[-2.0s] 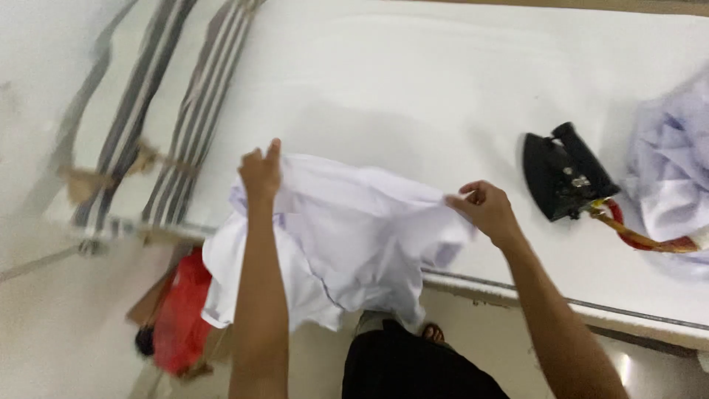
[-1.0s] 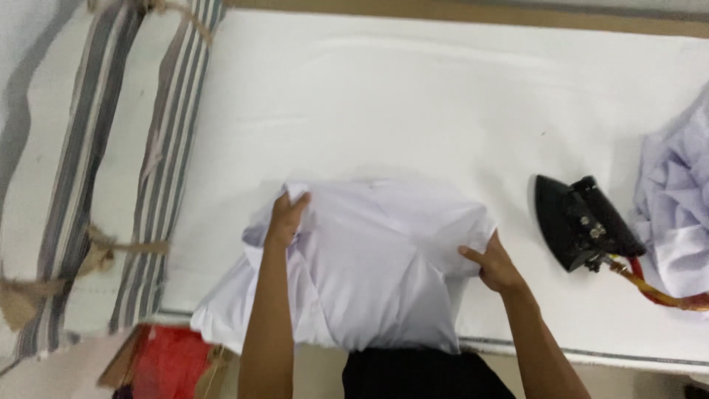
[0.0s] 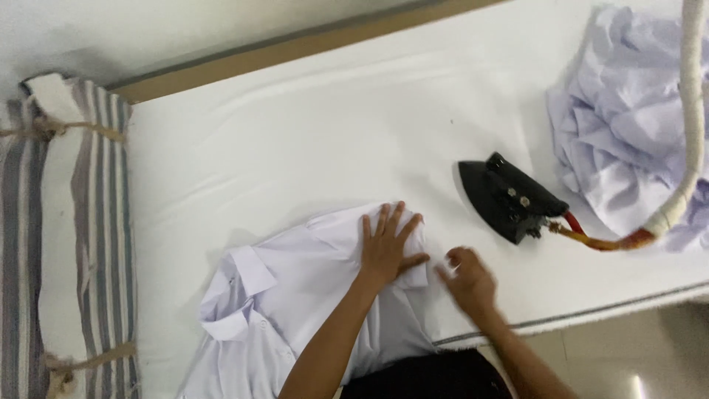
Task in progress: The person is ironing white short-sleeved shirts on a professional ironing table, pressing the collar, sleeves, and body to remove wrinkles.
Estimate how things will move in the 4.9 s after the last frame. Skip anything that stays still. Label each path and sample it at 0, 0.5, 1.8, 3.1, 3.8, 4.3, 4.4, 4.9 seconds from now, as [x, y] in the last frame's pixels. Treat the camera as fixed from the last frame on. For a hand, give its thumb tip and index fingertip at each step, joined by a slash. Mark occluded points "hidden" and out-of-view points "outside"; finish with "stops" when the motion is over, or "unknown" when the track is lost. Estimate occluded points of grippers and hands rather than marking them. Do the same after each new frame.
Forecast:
white short-sleeved shirt: [310, 301] [312, 301] [336, 303] [332, 312] [331, 300] [348, 289] [353, 287] [552, 307]
black steam iron: [507, 199] [469, 216] [364, 259] [310, 242] [452, 191] [461, 148] stops
left hand: [431, 256]/[419, 216] [391, 304]/[380, 280] [309, 215]/[305, 215] [222, 299]/[201, 289] [287, 304]/[283, 306] [384, 350]/[385, 338] [395, 345]/[377, 339] outside
right hand: [437, 268]/[450, 257] [459, 198]/[475, 211] [330, 253]/[356, 245] [271, 254]/[294, 239] [428, 175]/[454, 177] [395, 310]/[379, 305] [406, 298]/[412, 304] [643, 233]/[634, 243]

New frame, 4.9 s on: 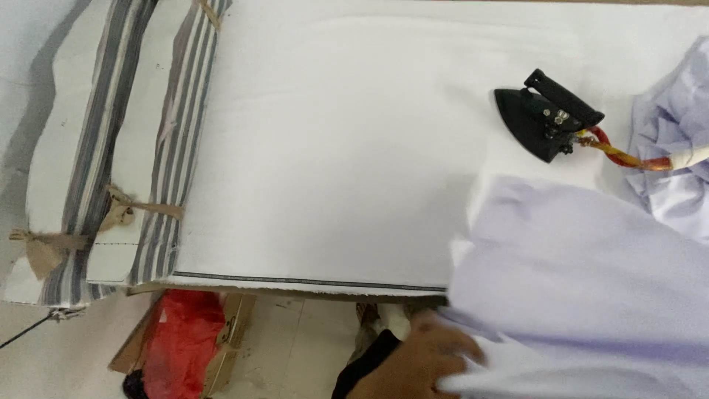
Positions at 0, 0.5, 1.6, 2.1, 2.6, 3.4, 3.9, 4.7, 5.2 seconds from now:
white short-sleeved shirt: [576, 294] [496, 264] [459, 265] [459, 265] [467, 268] [475, 250] [482, 257] [474, 244] [478, 243]
black steam iron: [545, 116] [545, 116] [547, 103] [509, 177] [444, 148] [458, 88] stops
left hand: [475, 395]/[460, 384] [345, 235]/[341, 240] [430, 159]/[411, 152] [365, 274]/[366, 283] [369, 252]/[345, 237] [374, 280]/[352, 263] [324, 260]/[328, 249] [343, 262]/[340, 254] [349, 262]/[343, 246]
right hand: [701, 233]/[689, 240] [503, 165]/[513, 157] [515, 112]/[542, 87] [507, 155]/[523, 172] [428, 115]/[451, 128] [434, 187]/[438, 162] [434, 187]/[439, 160] [435, 187]/[437, 163] [434, 180]/[445, 158]

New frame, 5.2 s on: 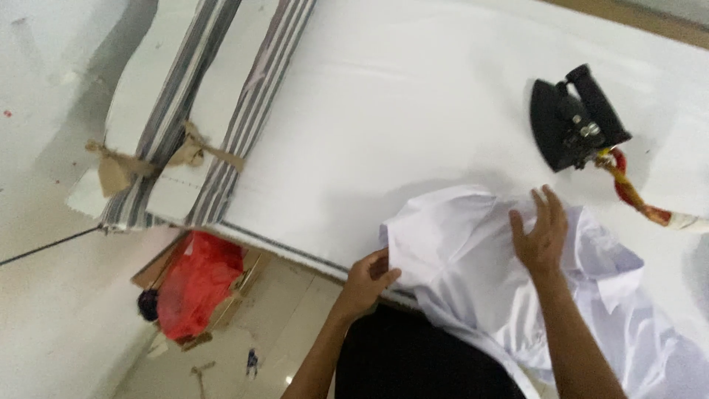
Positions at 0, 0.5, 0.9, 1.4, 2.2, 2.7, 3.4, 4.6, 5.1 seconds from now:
white short-sleeved shirt: [532, 288] [543, 295] [532, 281] [525, 259] [514, 286] [502, 261] [517, 287] [559, 284] [551, 334]
black steam iron: [574, 120] [574, 120] [574, 120] [572, 119] [421, 220] [387, 246] [418, 146] [547, 126] [545, 120]
left hand: [404, 270]/[399, 250] [402, 248]/[373, 213] [399, 252]/[354, 217] [400, 236]/[377, 211] [398, 273]/[382, 260] [370, 293]/[354, 287] [395, 260]/[394, 250] [504, 200]/[489, 200] [427, 252]/[425, 242]
right hand: [513, 211]/[533, 191] [468, 217]/[483, 188] [453, 212]/[462, 182] [584, 82]/[605, 82] [408, 217]/[421, 205] [352, 243]/[357, 222] [412, 146]/[432, 139] [570, 123]/[601, 94] [674, 373]/[684, 377]

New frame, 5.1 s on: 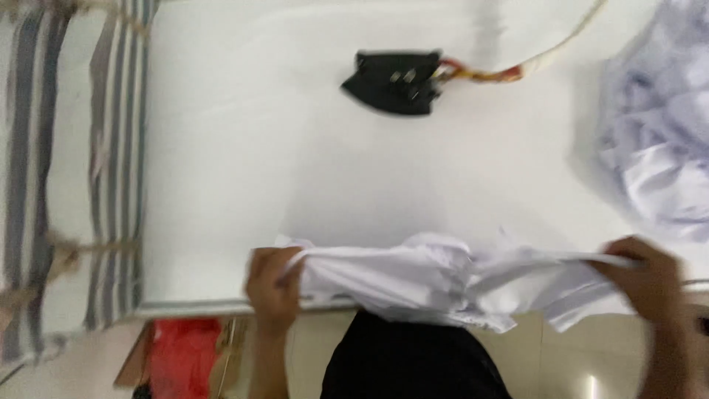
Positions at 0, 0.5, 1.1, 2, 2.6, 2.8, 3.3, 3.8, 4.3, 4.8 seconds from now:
white short-sleeved shirt: [449, 283] [361, 334] [365, 234] [371, 231] [367, 226] [362, 221] [350, 192] [342, 185] [352, 211] [339, 196]
black steam iron: [395, 82] [395, 82] [395, 82] [395, 82] [395, 82] [395, 82] [395, 82] [375, 54] [372, 122] [325, 129]
left hand: [299, 263]/[299, 252] [168, 314]/[166, 311] [209, 261]/[198, 259] [243, 302]/[233, 302] [290, 196]/[297, 182] [328, 166]/[329, 147] [325, 154]/[324, 129] [315, 159]/[306, 142] [346, 155]/[311, 124] [305, 176]/[296, 159]

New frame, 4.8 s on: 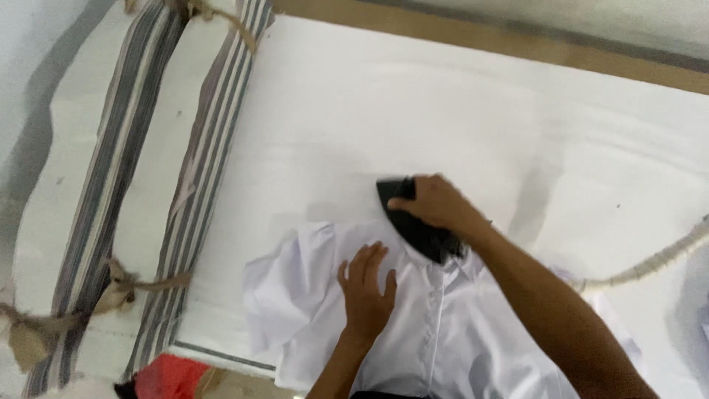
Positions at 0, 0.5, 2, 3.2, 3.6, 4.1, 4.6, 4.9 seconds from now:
white short-sleeved shirt: [432, 316] [421, 319] [437, 321] [437, 321] [425, 242] [439, 246] [477, 253] [444, 238]
black steam iron: [421, 218] [479, 310] [605, 272] [678, 230] [678, 230] [678, 230] [663, 221] [652, 266]
left hand: [393, 273]/[388, 251] [440, 264]/[427, 256] [387, 228]/[374, 209] [397, 125]/[388, 82] [556, 267]/[566, 239] [579, 224]/[570, 208] [607, 334]/[597, 307] [566, 393]/[567, 365]
right hand: [391, 206]/[414, 198] [492, 318]/[500, 330] [614, 223]/[634, 275] [593, 201]/[629, 182] [544, 378]/[568, 355] [552, 392]/[550, 382] [679, 223]/[687, 204] [659, 236]/[673, 262]

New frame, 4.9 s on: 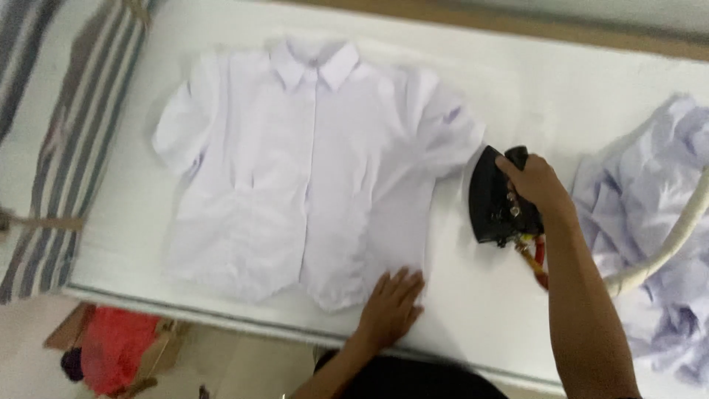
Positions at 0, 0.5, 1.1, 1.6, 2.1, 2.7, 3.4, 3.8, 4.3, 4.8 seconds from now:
white short-sleeved shirt: [310, 177] [307, 184] [304, 179] [298, 188] [284, 197] [278, 190] [304, 185] [297, 183] [293, 181] [299, 184]
black steam iron: [502, 197] [425, 227] [420, 303] [344, 317] [311, 315] [357, 271] [349, 309] [351, 326] [299, 221] [275, 270]
left hand: [420, 313]/[422, 288] [416, 312]/[422, 307] [335, 333]/[328, 295] [299, 313]/[284, 288] [240, 307]/[246, 288] [310, 207]/[326, 203] [368, 202]/[374, 169] [329, 219]/[332, 199] [281, 302]/[285, 293] [183, 272]/[159, 269]
right hand: [496, 165]/[511, 189] [407, 201]/[433, 205] [387, 303]/[415, 289] [307, 316]/[334, 303] [266, 294]/[294, 280] [329, 244]/[357, 252] [321, 287]/[347, 296] [328, 309]/[354, 299] [268, 194]/[294, 203] [234, 258]/[271, 248]

